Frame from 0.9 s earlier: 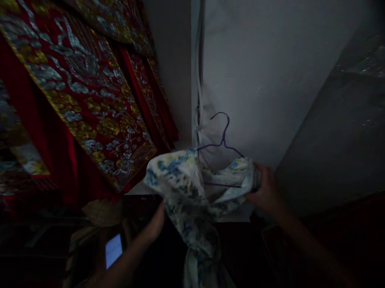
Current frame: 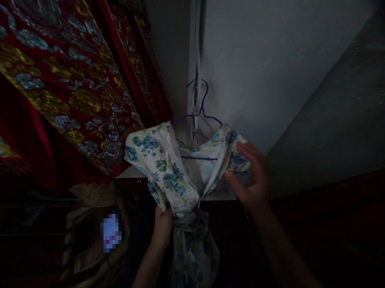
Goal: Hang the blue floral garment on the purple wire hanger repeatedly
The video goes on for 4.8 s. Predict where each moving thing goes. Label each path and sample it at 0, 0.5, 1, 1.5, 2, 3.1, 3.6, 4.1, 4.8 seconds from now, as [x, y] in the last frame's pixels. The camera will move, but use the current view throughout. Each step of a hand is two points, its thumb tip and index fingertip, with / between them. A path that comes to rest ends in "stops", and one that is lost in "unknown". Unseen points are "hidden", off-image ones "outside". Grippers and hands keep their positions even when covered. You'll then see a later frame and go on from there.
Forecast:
blue floral dress: [188, 188] [192, 191] [198, 189] [200, 193] [202, 180] [194, 193] [193, 226] [208, 226] [195, 224]
left hand: [175, 200]/[173, 190] [181, 211]/[177, 199] [195, 219]/[192, 209] [198, 211]/[198, 199] [212, 214]/[215, 212] [141, 177]/[140, 173] [170, 193]/[173, 196] [177, 214]/[200, 219] [169, 218]/[168, 212]
right hand: [225, 171]/[232, 151] [208, 191]/[206, 205] [216, 197]/[217, 208] [202, 210]/[203, 222] [228, 135]/[221, 144] [197, 200]/[197, 213] [206, 193]/[198, 205] [210, 191]/[198, 204] [219, 207]/[223, 213]

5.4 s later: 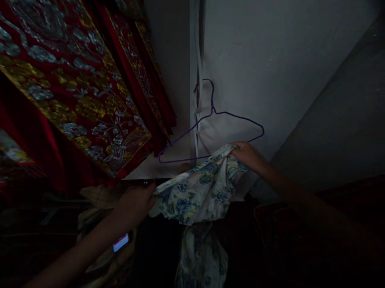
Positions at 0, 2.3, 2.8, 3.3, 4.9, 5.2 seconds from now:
blue floral dress: [200, 208] [211, 187] [219, 180] [225, 203] [195, 191] [195, 196]
purple wire hanger: [212, 130] [209, 117] [214, 103] [199, 126] [200, 122] [197, 111]
left hand: [151, 196]/[157, 189] [166, 141]/[163, 148] [173, 129]/[175, 113] [182, 127]/[184, 120] [174, 195]/[174, 191] [170, 212]/[171, 209]

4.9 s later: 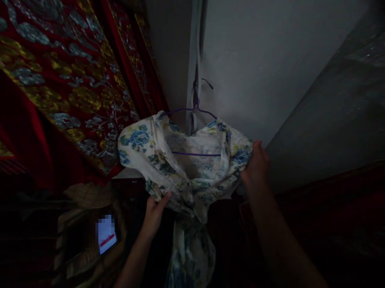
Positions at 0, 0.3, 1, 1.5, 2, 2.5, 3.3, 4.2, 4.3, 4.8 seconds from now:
blue floral dress: [189, 188] [189, 194] [182, 185] [181, 186] [185, 195] [189, 179] [192, 181] [191, 203] [192, 207] [199, 222]
left hand: [169, 193]/[168, 189] [164, 209]/[164, 207] [179, 219]/[181, 214] [176, 222]/[179, 214] [172, 211]/[162, 201] [193, 206]/[192, 211] [188, 133]/[190, 133] [154, 185]/[156, 188] [158, 188]/[160, 190] [191, 190]/[197, 181]
right hand: [258, 139]/[250, 142] [236, 187]/[234, 187] [190, 198]/[188, 201] [188, 199]/[187, 202] [191, 205]/[195, 219] [196, 166]/[193, 175] [193, 142]/[191, 152] [196, 212]/[198, 228] [198, 200]/[197, 213] [214, 188]/[204, 187]

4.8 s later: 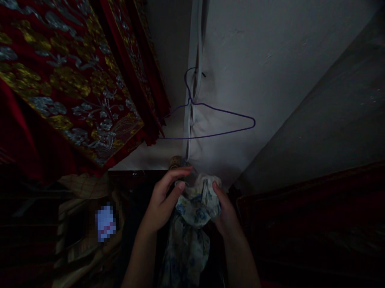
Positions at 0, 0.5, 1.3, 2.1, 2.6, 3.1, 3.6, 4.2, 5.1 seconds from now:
blue floral dress: [194, 216] [199, 216] [185, 199] [194, 179] [201, 172] [202, 164] [162, 231] [185, 182] [187, 176]
purple wire hanger: [196, 117] [196, 117] [196, 117] [196, 117] [196, 117] [195, 98] [137, 162] [216, 120] [209, 109]
left hand: [187, 183]/[193, 175] [187, 204]/[179, 205] [150, 177]/[148, 181] [156, 124]/[163, 119] [150, 112]/[148, 122] [153, 112]/[154, 124] [157, 116]/[176, 142] [152, 150]/[169, 158] [167, 198]/[171, 192]
right hand: [212, 182]/[201, 181] [209, 192]/[210, 197] [214, 143]/[214, 147] [240, 133]/[243, 117] unknown

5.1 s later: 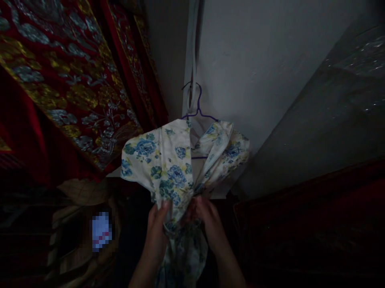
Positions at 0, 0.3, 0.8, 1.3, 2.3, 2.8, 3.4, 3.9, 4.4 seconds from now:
blue floral dress: [183, 180] [182, 183] [188, 183] [192, 175] [187, 199] [185, 207] [194, 221] [187, 196] [187, 206]
left hand: [165, 200]/[169, 196] [163, 200]/[153, 193] [192, 207]/[195, 210] [188, 197]/[188, 192] [148, 185]/[152, 183] [215, 228]/[221, 232] [191, 204]/[184, 215] [155, 163]/[152, 173] [145, 183]/[153, 181]
right hand: [202, 194]/[195, 207] [193, 197]/[195, 212] [196, 201]/[194, 211] [210, 141]/[206, 149] [189, 207]/[189, 223] [214, 185]/[189, 194] [207, 208]/[199, 199] [197, 139]/[194, 136] [218, 154]/[221, 158]

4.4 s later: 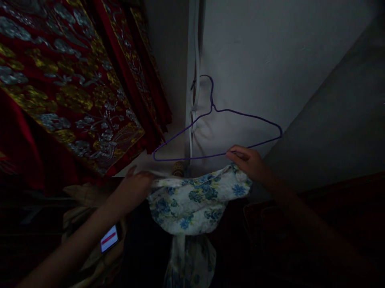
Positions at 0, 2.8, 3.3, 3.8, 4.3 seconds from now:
blue floral dress: [192, 212] [213, 194] [185, 217] [195, 184] [195, 181]
purple wire hanger: [214, 128] [191, 118] [157, 171] [185, 110] [196, 119]
left hand: [147, 185]/[156, 184] [175, 121]/[186, 132] [164, 174]/[166, 181] [151, 151]/[155, 136] [191, 182]/[194, 171]
right hand: [225, 155]/[229, 158] [263, 205]/[252, 191] [227, 181]/[228, 164] [257, 101]/[250, 111] [261, 130]/[248, 135]

